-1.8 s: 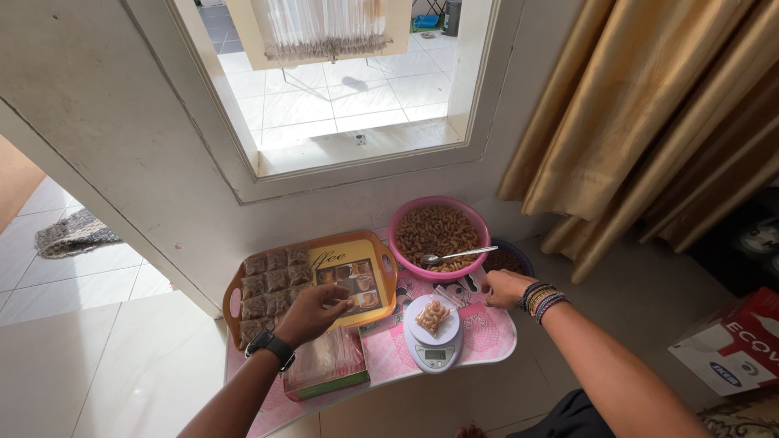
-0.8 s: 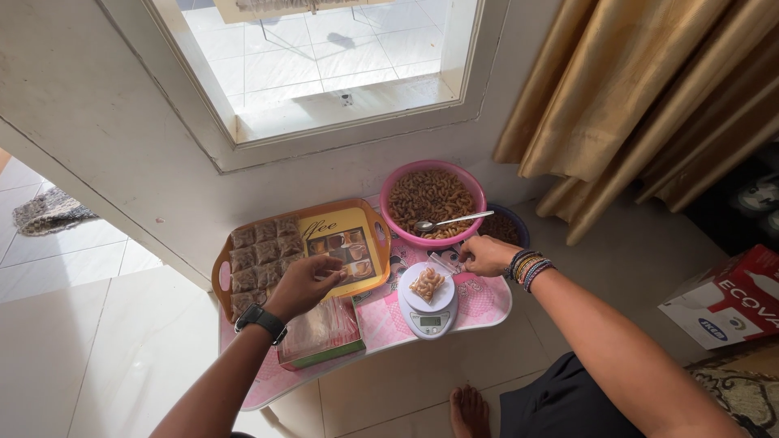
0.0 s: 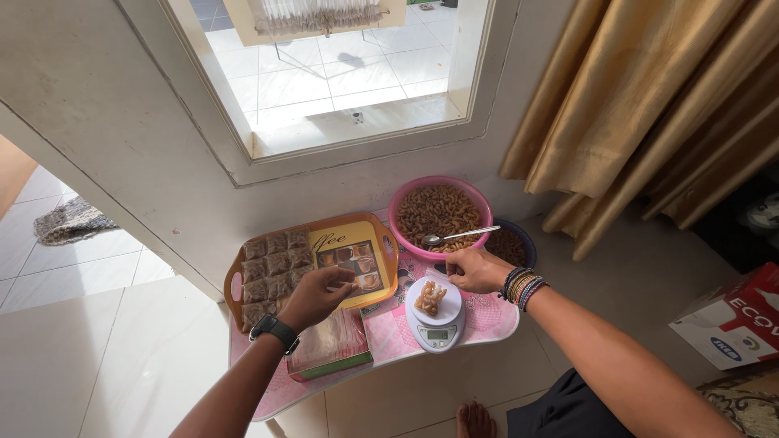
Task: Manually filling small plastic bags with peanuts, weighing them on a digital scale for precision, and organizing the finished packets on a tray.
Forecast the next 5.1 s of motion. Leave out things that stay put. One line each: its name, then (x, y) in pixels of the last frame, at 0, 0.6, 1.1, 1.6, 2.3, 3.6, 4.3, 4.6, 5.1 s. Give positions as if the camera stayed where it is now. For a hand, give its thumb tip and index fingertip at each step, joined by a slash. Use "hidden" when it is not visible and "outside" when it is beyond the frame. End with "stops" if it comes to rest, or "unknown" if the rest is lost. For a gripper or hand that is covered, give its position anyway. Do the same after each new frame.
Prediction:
small plastic bag of peanuts: (431, 296) (395, 286) (388, 276) (387, 282) (392, 289) (391, 275) (383, 262) (364, 249) hidden
left hand: (351, 287)/(355, 275) (420, 301)/(421, 285) (401, 277)/(412, 279) (404, 276)/(409, 285) (407, 286)/(413, 293) (403, 289)/(399, 255) (394, 272)/(390, 259) (375, 257)/(369, 248) (288, 281)/(269, 280)
right hand: (451, 279)/(453, 280) (407, 271)/(408, 276) (403, 264)/(406, 265) (397, 271)/(398, 271) (385, 279)/(386, 278) (409, 257)/(394, 260) (394, 269)/(390, 253) (398, 256)/(395, 233) (417, 251)/(414, 230)

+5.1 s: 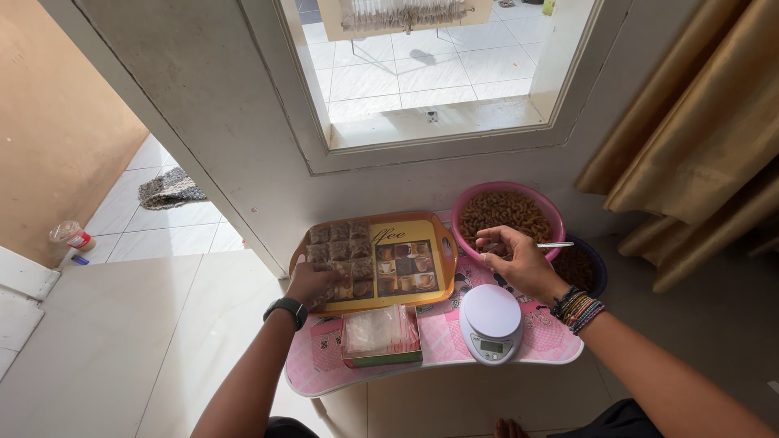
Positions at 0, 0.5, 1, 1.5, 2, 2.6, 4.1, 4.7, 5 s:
left hand: (347, 268)/(329, 264) (347, 288)/(334, 282) (341, 287)/(320, 281) (348, 296)/(348, 288) (354, 288)/(357, 279) (407, 347)/(404, 305) (447, 258)/(446, 253) (449, 264)/(443, 257) (446, 268)/(447, 264)
right hand: (480, 256)/(479, 234) (479, 262)/(472, 240) (478, 264)/(469, 241) (481, 267)/(471, 244) (481, 266)/(472, 243) (487, 261)/(482, 239) (440, 270)/(443, 270) stops

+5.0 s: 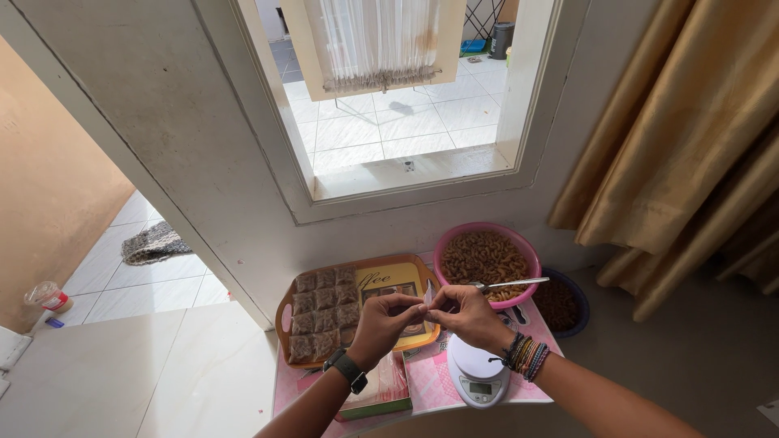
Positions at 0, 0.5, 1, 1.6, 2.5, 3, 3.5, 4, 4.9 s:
small clear plastic bag: (427, 299) (425, 300) (429, 298) (424, 315) (421, 314) (417, 311) (414, 310) (412, 307) (407, 306)
metal spoon: (508, 283) (508, 283) (508, 283) (508, 283) (508, 283) (499, 283) (487, 271) (497, 273) (464, 274)
left hand: (427, 309)/(428, 305) (429, 311)/(428, 302) (425, 307)/(426, 304) (442, 328)/(427, 289) (438, 321)/(428, 299) (434, 322)/(423, 296) (431, 319)/(423, 296) (430, 315)/(421, 295) (427, 312)/(412, 288)
right hand: (420, 313)/(429, 314) (424, 309)/(428, 312) (423, 310)/(431, 316) (436, 309)/(437, 304) (446, 282)/(448, 284) (529, 282)/(533, 280) (495, 263)/(492, 265) (525, 260)/(516, 266) (489, 257)/(480, 263)

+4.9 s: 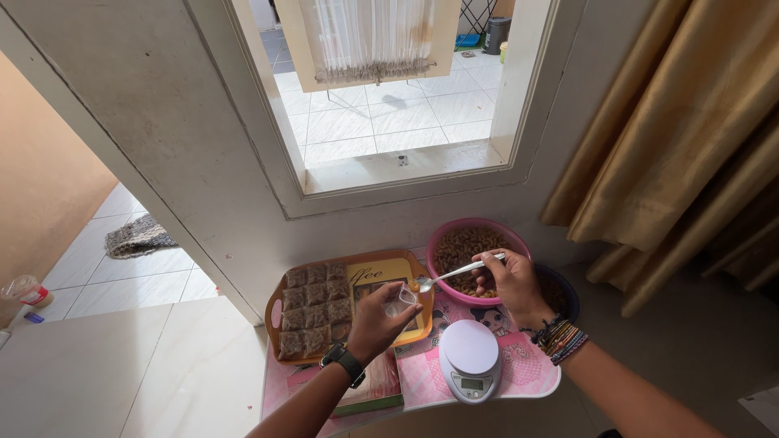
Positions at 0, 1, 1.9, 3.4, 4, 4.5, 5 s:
metal spoon: (459, 271) (498, 279) (470, 266) (493, 281) (490, 273) (468, 273) (445, 285)
left hand: (420, 309)/(405, 285) (416, 314)/(406, 292) (420, 312)/(409, 291) (417, 311)/(410, 294) (418, 312)/(409, 293) (420, 315)/(408, 292) (426, 321)/(415, 298)
right hand: (483, 254)/(474, 259) (516, 264)/(507, 270) (503, 250)/(494, 256) (512, 266)/(506, 271) (521, 260)/(512, 265) (498, 254)/(489, 261) (457, 273)/(449, 274)

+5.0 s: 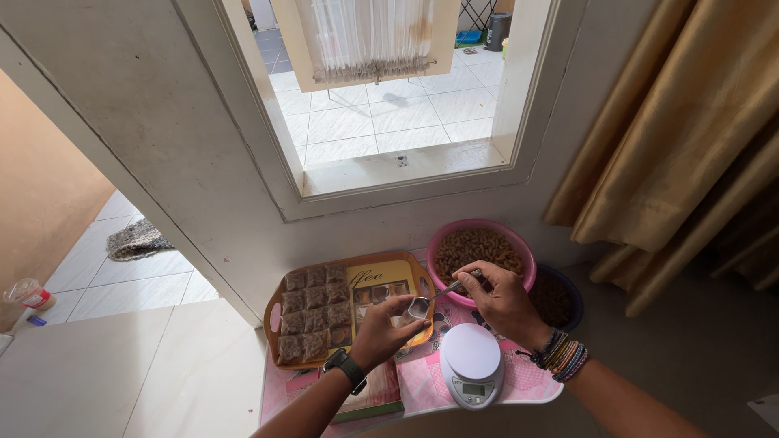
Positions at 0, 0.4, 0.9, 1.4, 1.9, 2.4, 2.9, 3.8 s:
small clear plastic bag: (414, 313) (402, 305) (391, 292) (397, 297) (404, 303) (416, 314) (412, 312) (398, 299)
metal spoon: (448, 290) (503, 260) (494, 280) (495, 272) (479, 269) (455, 286) (442, 290) (511, 281)
left hand: (429, 325)/(418, 300) (418, 311)/(415, 295) (400, 291)/(403, 283) (408, 301)/(407, 284) (418, 312)/(411, 290) (432, 327)/(423, 296) (431, 324)/(422, 295) (413, 309)/(405, 285)
right hand: (460, 276)/(452, 277) (523, 247)/(517, 251) (517, 264)/(508, 269) (525, 258)/(516, 263) (511, 253)/(501, 258) (472, 266)/(463, 274) (455, 275)/(447, 279) (530, 262)/(522, 269)

